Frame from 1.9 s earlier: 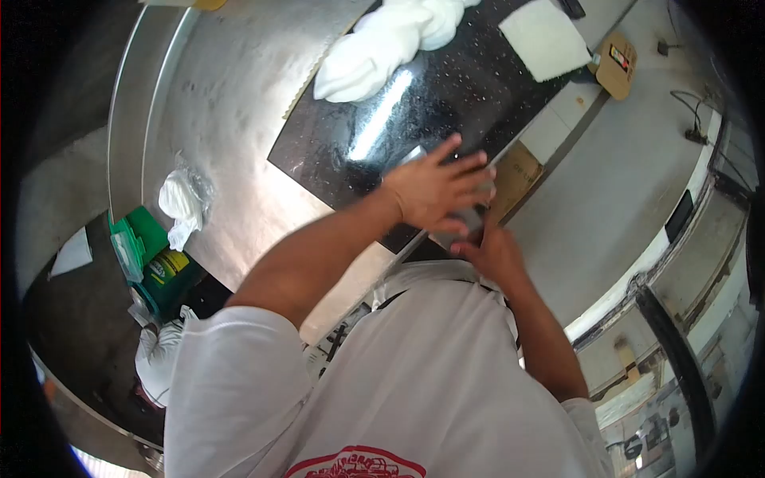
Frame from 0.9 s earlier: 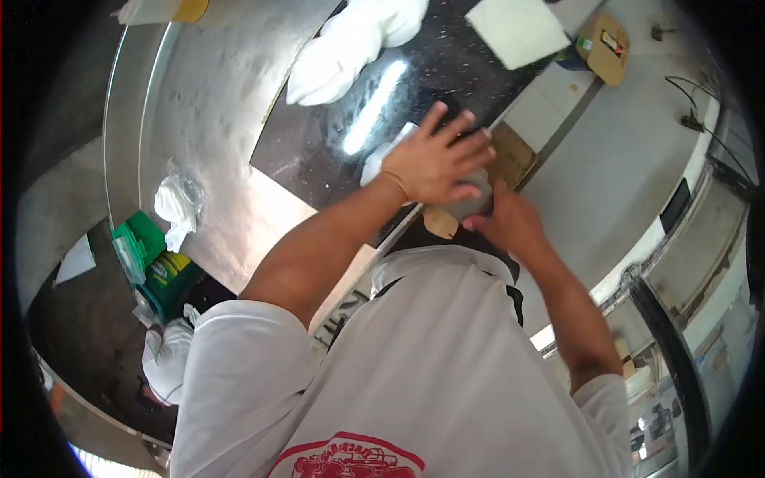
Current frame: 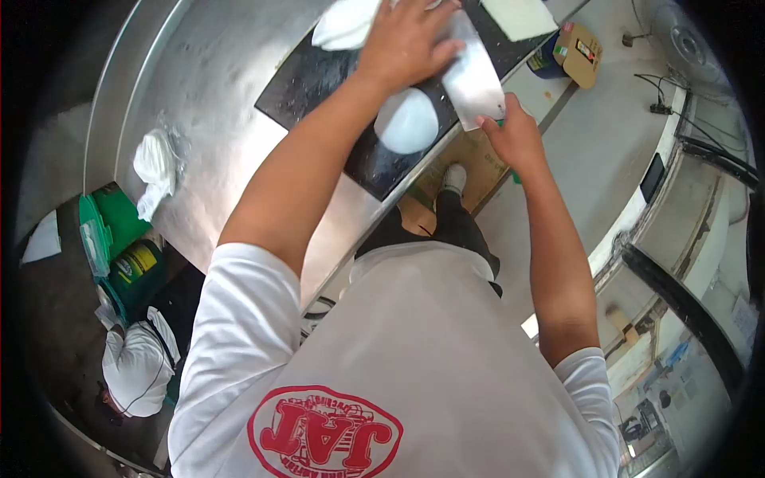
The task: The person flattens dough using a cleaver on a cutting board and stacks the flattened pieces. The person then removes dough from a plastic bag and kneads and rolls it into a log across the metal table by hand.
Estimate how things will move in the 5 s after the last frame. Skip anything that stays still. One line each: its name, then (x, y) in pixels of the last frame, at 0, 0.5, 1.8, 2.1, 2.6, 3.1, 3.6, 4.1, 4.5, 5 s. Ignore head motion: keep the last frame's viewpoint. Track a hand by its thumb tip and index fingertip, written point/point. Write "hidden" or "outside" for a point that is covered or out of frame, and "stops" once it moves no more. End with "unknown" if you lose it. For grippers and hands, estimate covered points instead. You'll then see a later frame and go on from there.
cleaver with green handle: (473, 81) (416, 145) (516, 51) (419, 166) (315, 237) (554, 154) (485, 87) (442, 141) (443, 128) (451, 120)
small white dough log: hidden (272, 214) (281, 217) (281, 220) (266, 239) (325, 213) stops
round white dough wrapper: (406, 121) (403, 156) (338, 49) stops
left hand: (454, 48)/(454, 9) (397, 140)/(396, 119) (293, 213)/(276, 212) (287, 229)/(274, 229) (267, 240)/(264, 237) (429, 154)/(420, 119) (458, 140)/(454, 93) (459, 125)/(474, 90) (458, 124)/(477, 88) (467, 115)/(477, 77)
right hand: (467, 130)/(487, 113) (430, 188)/(442, 172) (520, 81)/(519, 85) (445, 202)/(446, 197) (358, 252)/(360, 242) (563, 199)/(557, 196) (502, 121)/(500, 126) (452, 161)/(455, 152) (450, 154)/(466, 137) (460, 151)/(477, 126)

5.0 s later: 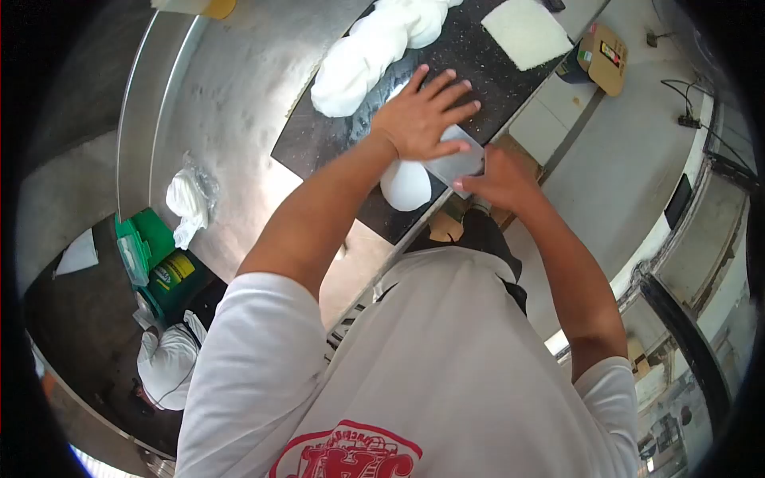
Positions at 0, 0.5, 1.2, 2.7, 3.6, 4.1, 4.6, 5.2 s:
cleaver with green handle: (452, 159) (473, 167) (441, 205) (418, 212) (569, 81) (481, 140) (359, 233) (355, 257)
small white dough log: (342, 250) (342, 250) (342, 250) (342, 250) (342, 250) (308, 250) (300, 260) (291, 272)
round white dough wrapper: (405, 185) (405, 185) (402, 199) (411, 215) (323, 99) stops
left hand: (466, 154)/(477, 111) (487, 160)/(494, 118) (462, 188)/(475, 145) (393, 211)/(390, 204) (287, 168)/(291, 171) (318, 249)/(304, 246) (290, 230)/(259, 218) (308, 268)/(297, 259)
right hand: (462, 190)/(482, 159) (485, 193)/(501, 165) (456, 221)/(466, 189) (435, 247)/(444, 226) (579, 130)/(575, 129) (496, 174)/(498, 176) (388, 268)/(394, 264) (388, 295)/(391, 289)

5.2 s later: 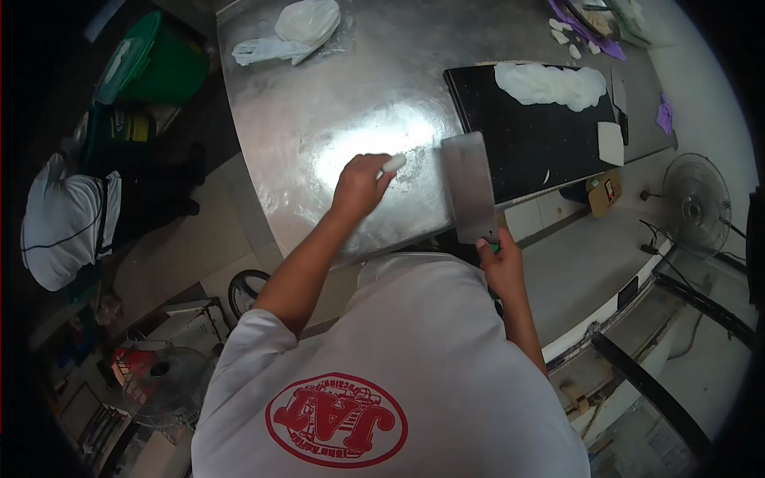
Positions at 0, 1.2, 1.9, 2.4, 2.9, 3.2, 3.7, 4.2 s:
cleaver with green handle: (469, 191) (639, 217) (533, 200) (543, 200) (552, 195) (539, 214) (540, 208) (583, 171)
small white dough log: (392, 164) (457, 155) hidden hidden hidden hidden hidden hidden
round white dough wrapper: hidden hidden hidden (519, 175) (529, 175) (522, 157) (527, 162) (532, 166)
left hand: (393, 177)/(391, 161) (558, 190)/(564, 162) (551, 196)/(564, 179) (551, 203)/(568, 191) (561, 199)/(575, 186) (553, 211)/(566, 197) (555, 206)/(566, 189) (590, 152)/(606, 136)
right hand: (480, 239)/(483, 236) (629, 237)/(620, 236) (541, 208)/(533, 206) (538, 214)/(543, 209) (548, 210)/(554, 207) (538, 224)/(543, 214) (540, 222)/(544, 212) (564, 194)/(572, 192)

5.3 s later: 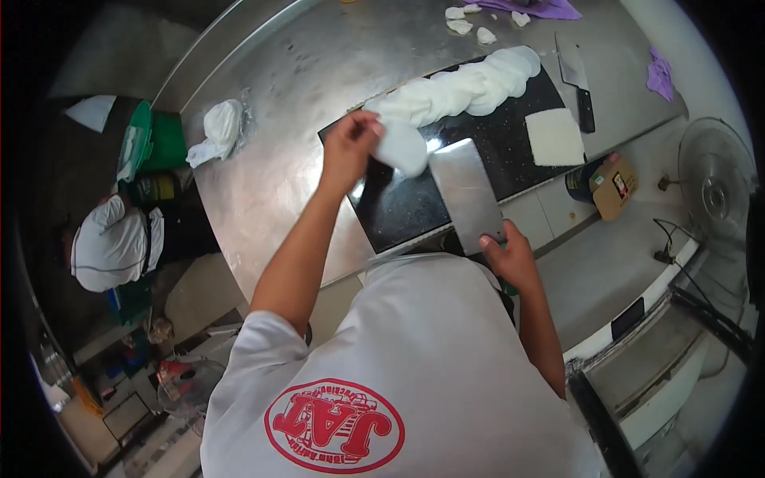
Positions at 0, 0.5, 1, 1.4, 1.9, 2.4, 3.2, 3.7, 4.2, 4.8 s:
cleaver with green handle: (467, 200) (551, 160) (481, 215) (449, 240) (576, 268) (507, 188) (433, 248) (438, 251) (445, 253) (459, 231)
small white dough log: hidden (303, 220) hidden hidden hidden hidden hidden hidden (405, 198) (412, 220)
round white dough wrapper: (400, 147) (377, 116) stops
left hand: (381, 131)/(377, 122) (310, 224)/(297, 213) (276, 216)/(282, 224) (346, 231)/(338, 235) (455, 226)/(467, 191) (460, 206)/(465, 169) (442, 250)/(471, 229) (448, 253)/(477, 233) (459, 250)/(484, 229) (477, 228)/(500, 202)
right hand: (484, 239)/(491, 226) (554, 185)/(547, 186) (474, 242)/(471, 249) (435, 278)/(437, 281) (548, 304)/(543, 299) (506, 221)/(503, 225) (432, 262)/(452, 251) (435, 263)/(462, 250) (440, 266)/(465, 253) (458, 253)/(486, 233)

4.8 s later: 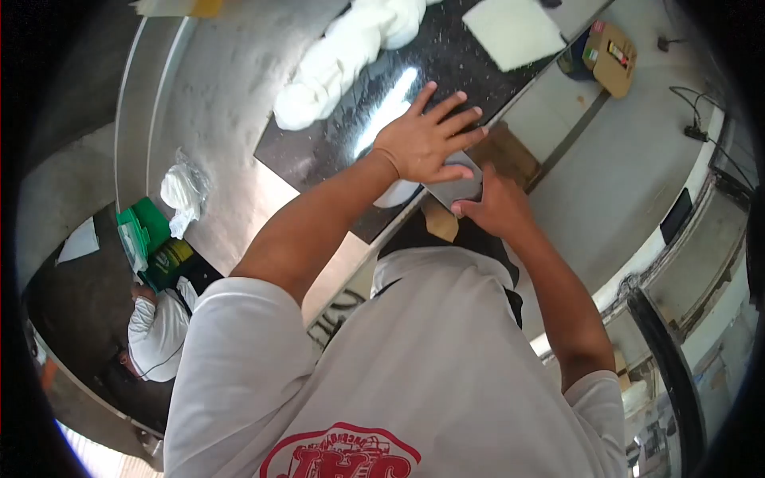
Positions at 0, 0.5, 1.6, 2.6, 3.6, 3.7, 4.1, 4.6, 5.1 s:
cleaver with green handle: (452, 179) (439, 188) (348, 246) (335, 166) (341, 151) stops
small white dough log: (396, 189) (396, 189) (379, 224) (317, 131) (291, 114) (291, 114) (291, 114) hidden hidden
stack of overlapping dough wrappers: (350, 47) (350, 47) (350, 47) (350, 47) (360, 39) (360, 36) (362, 31) (365, 30) (369, 30)
left hand: (466, 175)/(482, 133) (455, 184)/(477, 142) (350, 222)/(345, 204) (281, 139)/(284, 128) (378, 27)/(378, 19) (374, 30)/(382, 18) (373, 31)/(383, 25) (370, 25)/(380, 20) (378, 16)/(381, 8)
right hand: (458, 210)/(483, 170) (443, 214)/(469, 182) (380, 247)/(388, 228) (387, 115)/(383, 108) (447, 136)/(453, 132) (456, 116)/(461, 112) (474, 75)/(477, 72) (490, 126)/(496, 123) (489, 144)/(495, 141)

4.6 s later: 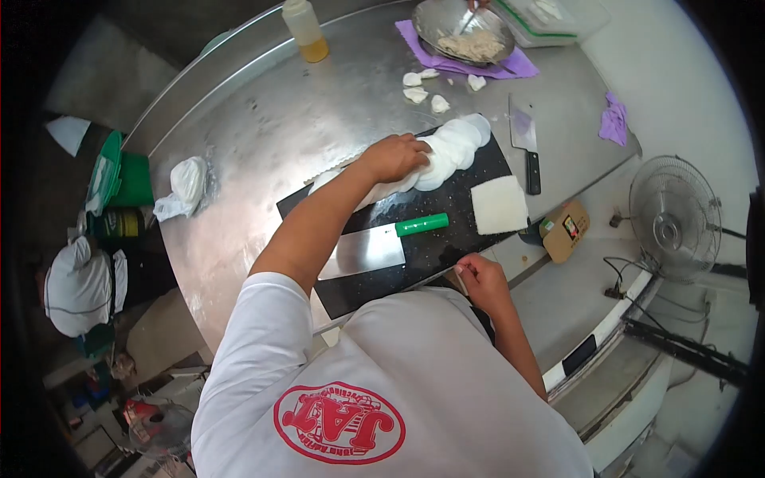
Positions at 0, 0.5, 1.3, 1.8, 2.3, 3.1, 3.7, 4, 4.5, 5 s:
stack of overlapping dough wrappers: (406, 165) (408, 166) (392, 175) (400, 155) (444, 152) (446, 149) (420, 167) (423, 170) (420, 177) (424, 186)
left hand: (414, 166)/(421, 166) (422, 162)/(426, 157) (382, 175)/(395, 173) (394, 139)/(404, 103) (415, 185)/(408, 156) (417, 177)/(415, 159) (418, 164)/(417, 126) (426, 164)/(445, 127) (422, 172)/(448, 150) (426, 179)/(441, 175)
right hand: (458, 268)/(461, 267) (452, 279)/(456, 278) (398, 214)/(416, 186) (394, 141)/(398, 131) (481, 128)/(487, 128) (477, 129)/(484, 126) (439, 150)/(444, 147) (437, 163)/(444, 159) (441, 184)/(446, 178) (448, 207)/(455, 191)

